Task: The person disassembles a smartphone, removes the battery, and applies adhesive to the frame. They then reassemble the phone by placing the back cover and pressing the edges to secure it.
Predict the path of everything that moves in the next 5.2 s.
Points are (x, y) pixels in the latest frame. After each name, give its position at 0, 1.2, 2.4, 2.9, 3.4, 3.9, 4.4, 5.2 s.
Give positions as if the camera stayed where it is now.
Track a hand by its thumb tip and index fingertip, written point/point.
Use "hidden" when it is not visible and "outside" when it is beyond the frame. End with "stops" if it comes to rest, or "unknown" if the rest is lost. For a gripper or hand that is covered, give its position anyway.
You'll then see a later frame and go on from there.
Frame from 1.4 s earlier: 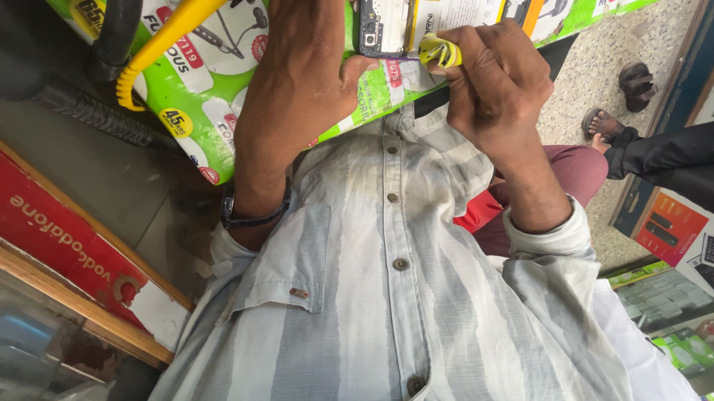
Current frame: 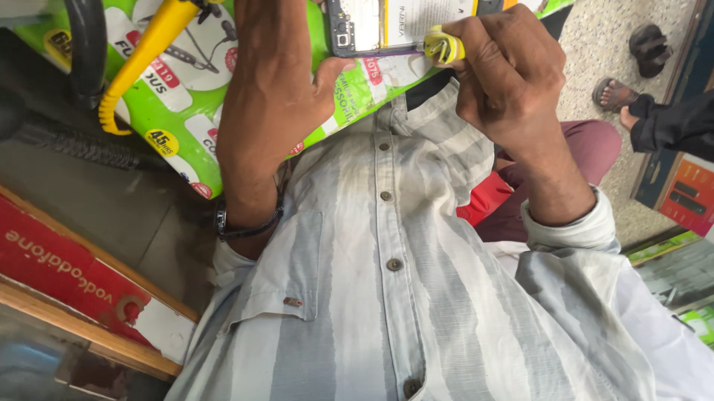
yellow glue tube: (443, 48) (498, 44) (537, 36) outside outside stops
smartphone body with battery: (407, 22) (411, 37) (417, 30) outside (406, 2) outside outside outside
left hand: (341, 65)/outside (336, 68)/outside (338, 65)/outside (354, 74)/outside (345, 74)/outside (371, 73)/outside outside (461, 35)/(436, 27)
right hand: (470, 58)/(455, 30) (532, 71)/(517, 23) (570, 65)/(563, 32) outside unknown

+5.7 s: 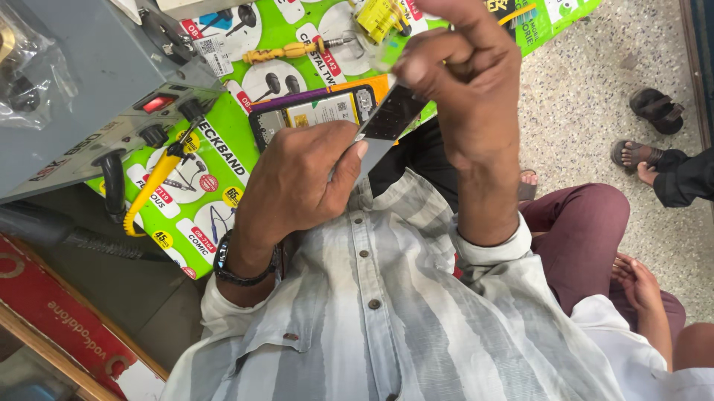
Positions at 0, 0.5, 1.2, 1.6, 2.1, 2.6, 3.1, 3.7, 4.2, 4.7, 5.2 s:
dark Oppo phone back cover: (382, 128) (247, 102) (235, 105) (341, 122) (355, 100) (314, 126) (314, 125) (321, 98) (337, 96) (352, 93) (345, 88)
smartphone body with battery: (312, 117) (312, 117) (312, 117) (312, 117) (238, 163) (278, 153) (288, 144) stops
left hand: (362, 146)/(349, 148) (276, 100)/(286, 137) (255, 89)/(272, 115) (322, 101)/(342, 98) (275, 182)/(230, 131) (288, 172)/(238, 116) (290, 171)/(244, 118) (272, 151)/(245, 138) (278, 110)/(240, 103) (271, 108)/(252, 99) (261, 99)/(253, 97)
right hand: (398, 65)/(422, 8) outside (373, 84)/(376, 62) (339, 205)/(337, 136) (401, 145)/(377, 109) (377, 157)/(345, 128) (377, 154)/(344, 126) (385, 139)/(366, 105) (374, 138)/(381, 116) (383, 133)/(391, 128) (374, 137)/(389, 121)

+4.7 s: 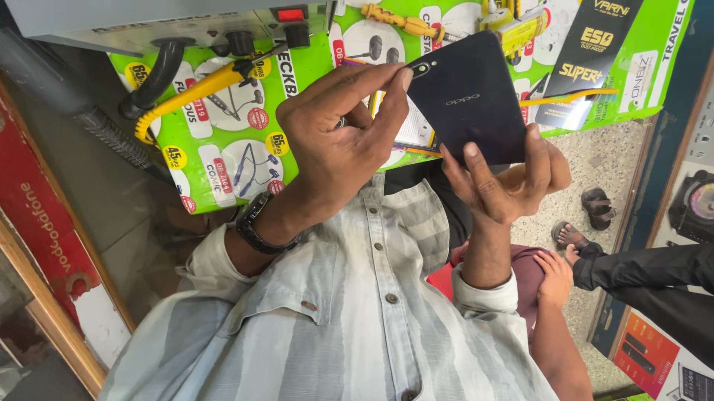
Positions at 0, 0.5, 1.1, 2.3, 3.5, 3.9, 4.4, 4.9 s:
dark Oppo phone back cover: (469, 102) (467, 95) (516, 84) (461, 130) (469, 156) (456, 167) (453, 185) (465, 176)
left hand: (403, 81)/(398, 64) (403, 68)/(396, 62) (302, 54)/(295, 56) (458, 75)/(463, 71) (474, 161)/(503, 86) (472, 159)/(509, 106) (480, 187)/(510, 151) (470, 170)/(473, 125)
right hand: (448, 148)/(469, 149) (442, 148)/(473, 142) (500, 185)/(522, 135) (500, 183)/(433, 146) (496, 197)/(452, 153) (484, 216)/(445, 160) (478, 233)/(464, 192) (557, 187)/(564, 132)

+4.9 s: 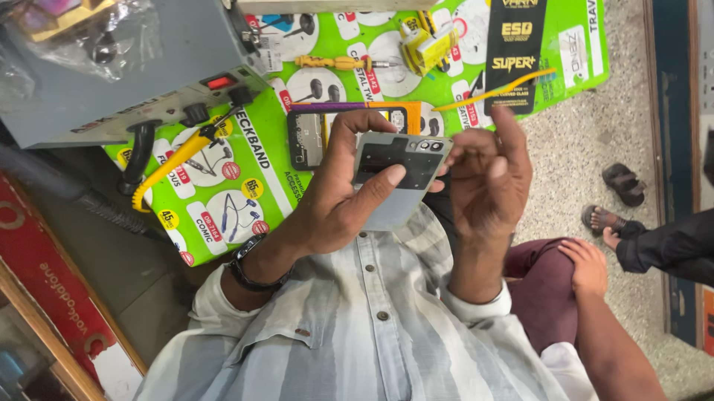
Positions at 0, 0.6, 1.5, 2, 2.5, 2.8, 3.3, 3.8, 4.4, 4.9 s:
dark Oppo phone back cover: (396, 180) (400, 185) (404, 188) (407, 187) stops
left hand: (397, 175)/(392, 137) (401, 173)/(395, 133) (405, 174)/(398, 134) (409, 175)/(402, 133) (408, 172)/(402, 130) (408, 172)/(403, 131) (406, 169)/(399, 129) (408, 168)/(401, 128) stops
right hand: (500, 171)/(494, 121) (439, 164)/(504, 90) (438, 162)/(502, 95) (438, 162)/(501, 112) (436, 161)/(506, 109) (441, 161)/(503, 97) (435, 157)/(504, 115) (437, 159)/(514, 104) (440, 158)/(508, 108) (441, 156)/(503, 101)

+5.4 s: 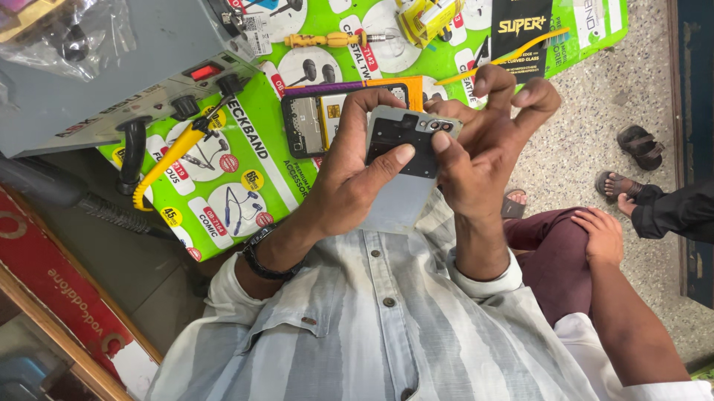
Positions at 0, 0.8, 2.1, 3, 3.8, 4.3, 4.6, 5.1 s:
dark Oppo phone back cover: (405, 168) (387, 138) (335, 127) stops
smartphone body with battery: (343, 118) (343, 118) (310, 143) (319, 133) (321, 134) (321, 133) (321, 133) (329, 131)
left hand: (407, 152)/(398, 108) (382, 119)/(376, 102) (295, 176)/(259, 108) (300, 168)/(270, 108) (297, 169)/(272, 115) (295, 170)/(271, 116) (297, 173)/(267, 114) (307, 150)/(278, 108)
right hand: (436, 130)/(515, 97) (447, 165)/(404, 158) (379, 161)/(360, 127) (379, 164)/(357, 128) (378, 171)/(357, 134) (379, 164)/(359, 133) (384, 152)/(358, 135) (369, 145)/(412, 85)

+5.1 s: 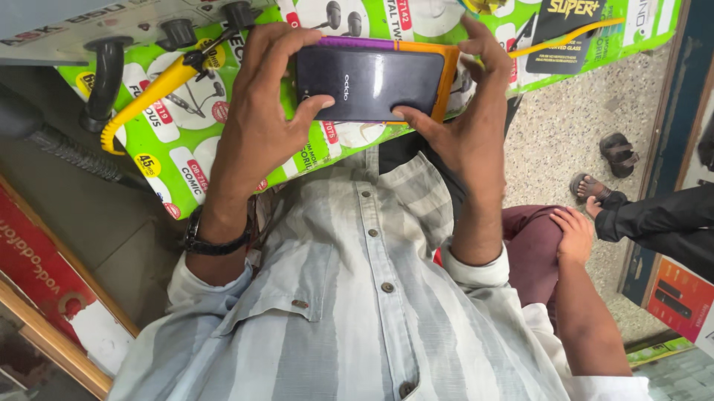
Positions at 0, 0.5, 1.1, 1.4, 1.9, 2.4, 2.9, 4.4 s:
dark Oppo phone back cover: (370, 85) (380, 100) (399, 71) (414, 4) outside outside (477, 8) (392, 36)
smartphone body with battery: (370, 85) (380, 96) (400, 66) outside outside outside (477, 8) (392, 36)
left hand: (331, 104)/(313, 43) (339, 114)/(331, 64) (362, 80)/(343, 59) outside (398, 3)/outside (415, 17)/outside (404, 3)/outside (398, 63)/outside
right hand: (396, 111)/(468, 51) (397, 117)/(445, 85) (430, 90)/(470, 48) outside outside outside (593, 0)/outside (387, 115)/(386, 110)

